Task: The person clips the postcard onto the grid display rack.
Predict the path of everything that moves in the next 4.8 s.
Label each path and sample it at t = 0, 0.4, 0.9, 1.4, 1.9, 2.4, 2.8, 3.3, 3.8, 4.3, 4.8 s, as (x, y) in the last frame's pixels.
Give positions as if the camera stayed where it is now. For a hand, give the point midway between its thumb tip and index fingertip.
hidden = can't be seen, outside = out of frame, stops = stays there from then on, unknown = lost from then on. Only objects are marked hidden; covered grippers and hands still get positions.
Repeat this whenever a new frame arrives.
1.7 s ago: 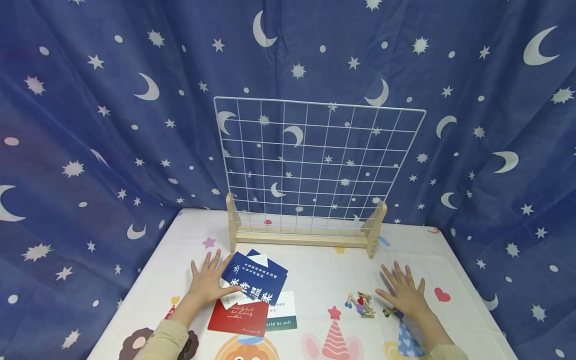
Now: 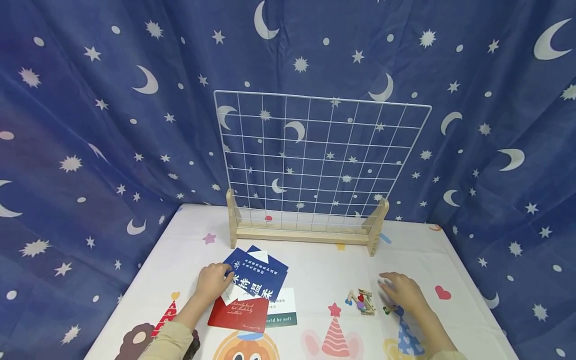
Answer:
dark blue postcard with 保持温柔 text: (256, 274) (256, 274) (256, 274) (255, 275) (256, 275) (252, 277) (248, 269) (247, 263) (243, 256) (243, 254) (245, 249)
wooden clip with green decoration: (388, 310) (388, 310) (388, 310) (388, 310) (388, 310) (388, 310) (388, 311) (387, 309) (388, 310) (386, 308) (383, 293)
left hand: (231, 272) (238, 269) (247, 271) (243, 272) (241, 268) (239, 261) (237, 254) (237, 247) (237, 243) (240, 241) (238, 237)
right hand: (379, 281) (373, 282) (366, 281) (370, 286) (378, 288) (383, 295) (383, 306) (384, 312) (385, 315) (385, 309) (379, 292)

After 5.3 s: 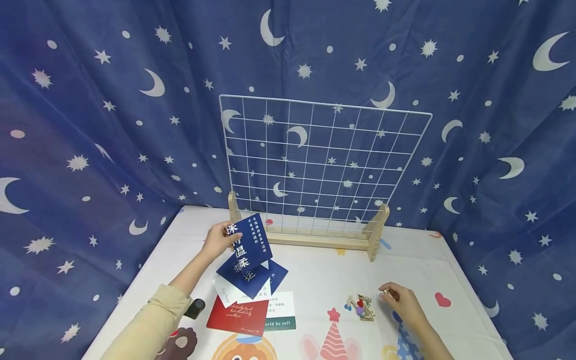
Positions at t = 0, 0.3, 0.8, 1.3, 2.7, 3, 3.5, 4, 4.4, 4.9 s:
dark blue postcard with 保持温柔 text: (248, 243) (248, 240) (246, 232) (236, 227) (237, 214) (240, 208) (243, 194) (240, 176) (241, 162) (241, 148)
wooden clip with green decoration: (384, 292) (382, 290) (380, 286) (376, 284) (337, 238) (325, 218) (297, 192) (282, 159) (279, 135) (270, 121)
left hand: (239, 232) (238, 228) (235, 220) (225, 216) (228, 199) (232, 193) (235, 178) (231, 164) (232, 147) (231, 133)
right hand: (378, 292) (376, 287) (374, 286) (369, 284) (331, 238) (319, 220) (294, 193) (284, 158) (282, 131) (272, 116)

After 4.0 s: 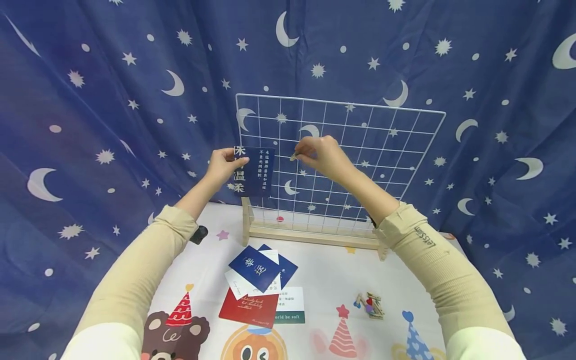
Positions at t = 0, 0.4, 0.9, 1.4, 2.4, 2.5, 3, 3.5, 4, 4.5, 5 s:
dark blue postcard with 保持温柔 text: (254, 172) (255, 159) (255, 145) (253, 139) stops
wooden clip with green decoration: (295, 156) (292, 133) (283, 119) (278, 116) (275, 112) (274, 112) stops
left hand: (245, 161) (247, 144) (246, 131) (243, 122) (238, 119) (238, 119) (239, 120) (240, 119) (236, 118) (233, 121) (235, 128)
right hand: (297, 155) (295, 129) (286, 115) (282, 112) (275, 107) (275, 106) (275, 108) (269, 108) (270, 107) (277, 105) (282, 116)

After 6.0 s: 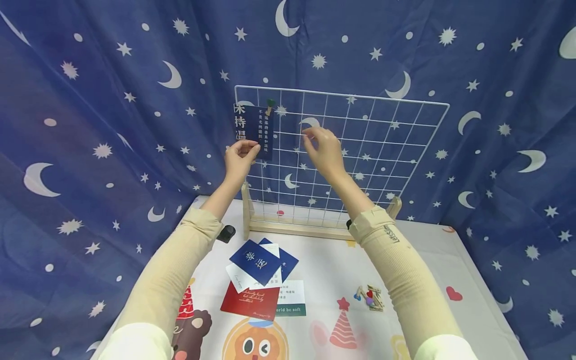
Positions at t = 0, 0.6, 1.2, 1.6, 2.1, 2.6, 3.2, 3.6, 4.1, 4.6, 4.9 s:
left hand: (258, 146) (258, 155) (258, 169) (258, 183) (260, 197) (256, 214) (250, 231) (246, 242) (245, 249) stops
right hand: (303, 136) (307, 149) (316, 163) (320, 174) (328, 191) (333, 214) (347, 232) (355, 245) (363, 264) (371, 274) (378, 275)

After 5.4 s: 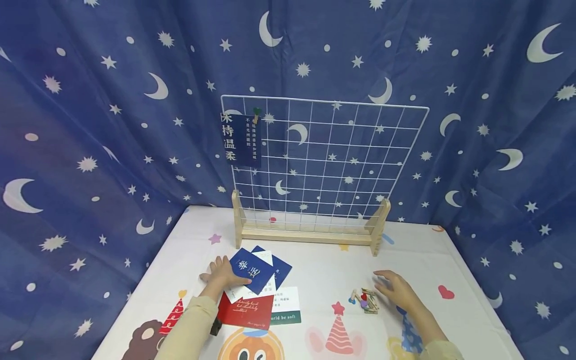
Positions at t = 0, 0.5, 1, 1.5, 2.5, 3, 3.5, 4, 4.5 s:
blue postcard with 幸运 text: (250, 271) (253, 272) (252, 271) (252, 273) (263, 280) (264, 278) (265, 278) (268, 277) (269, 276)
left hand: (235, 270) (240, 270) (239, 269) (239, 267) (249, 265) (250, 263) (251, 263) stops
right hand: (374, 278) (374, 275) (371, 281) (369, 286) (365, 289) (363, 291) (363, 292) (363, 290) (365, 283)

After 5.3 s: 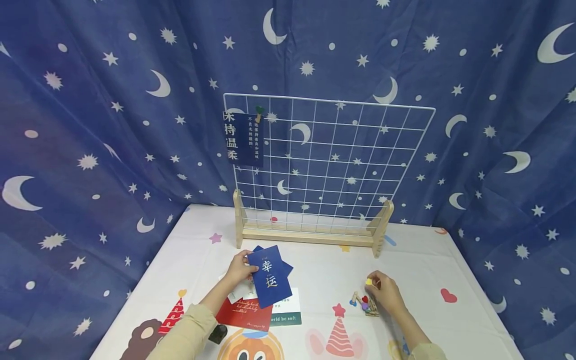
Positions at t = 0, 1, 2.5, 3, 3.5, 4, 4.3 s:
blue postcard with 幸运 text: (270, 276) (269, 270) (271, 237) (275, 231) (276, 222) (279, 213) (280, 207)
wooden clip with yellow decoration: (370, 282) (375, 282) (373, 278) (367, 276) (360, 272) (357, 263) (356, 257)
left hand: (255, 263) (255, 256) (258, 223) (262, 217) (265, 211) (266, 201) (267, 195)
right hand: (367, 283) (369, 286) (367, 278) (362, 276) (356, 270) (353, 262) (351, 254)

